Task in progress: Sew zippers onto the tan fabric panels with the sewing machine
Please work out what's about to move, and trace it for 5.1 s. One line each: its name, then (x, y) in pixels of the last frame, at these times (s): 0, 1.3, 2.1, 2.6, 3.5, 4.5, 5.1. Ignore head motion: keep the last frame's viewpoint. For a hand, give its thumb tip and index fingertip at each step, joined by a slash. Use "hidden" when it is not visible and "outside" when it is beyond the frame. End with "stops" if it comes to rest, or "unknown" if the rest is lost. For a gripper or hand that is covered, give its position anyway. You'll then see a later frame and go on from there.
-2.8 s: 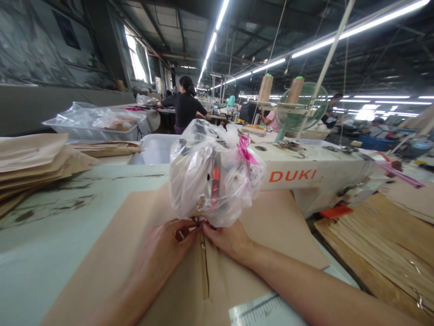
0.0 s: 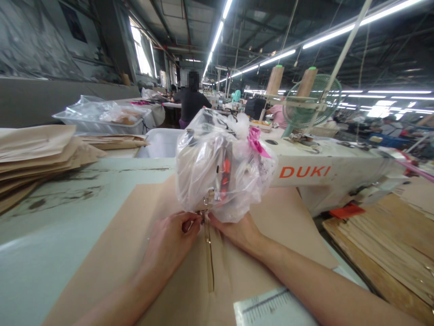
right hand: (209, 216)/(210, 202) (211, 218)/(205, 213) (211, 209)/(212, 192) (210, 213)/(212, 199) (210, 217)/(209, 206) (205, 220)/(204, 209) (206, 220)/(205, 210)

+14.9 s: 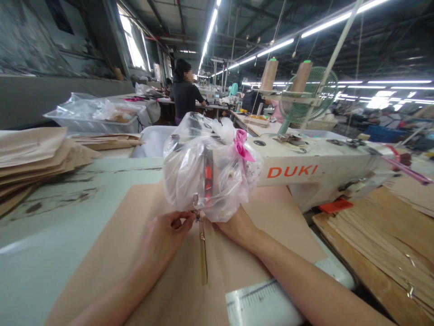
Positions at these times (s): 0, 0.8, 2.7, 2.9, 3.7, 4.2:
pink-handled thread snips: (404, 168) (404, 168) hidden (234, 240) (225, 234) (381, 152)
right hand: (210, 212)/(204, 206) (209, 213)/(204, 206) (290, 226)/(286, 227) (231, 259)/(236, 254) (229, 240)/(233, 247) (383, 148)/(384, 148)

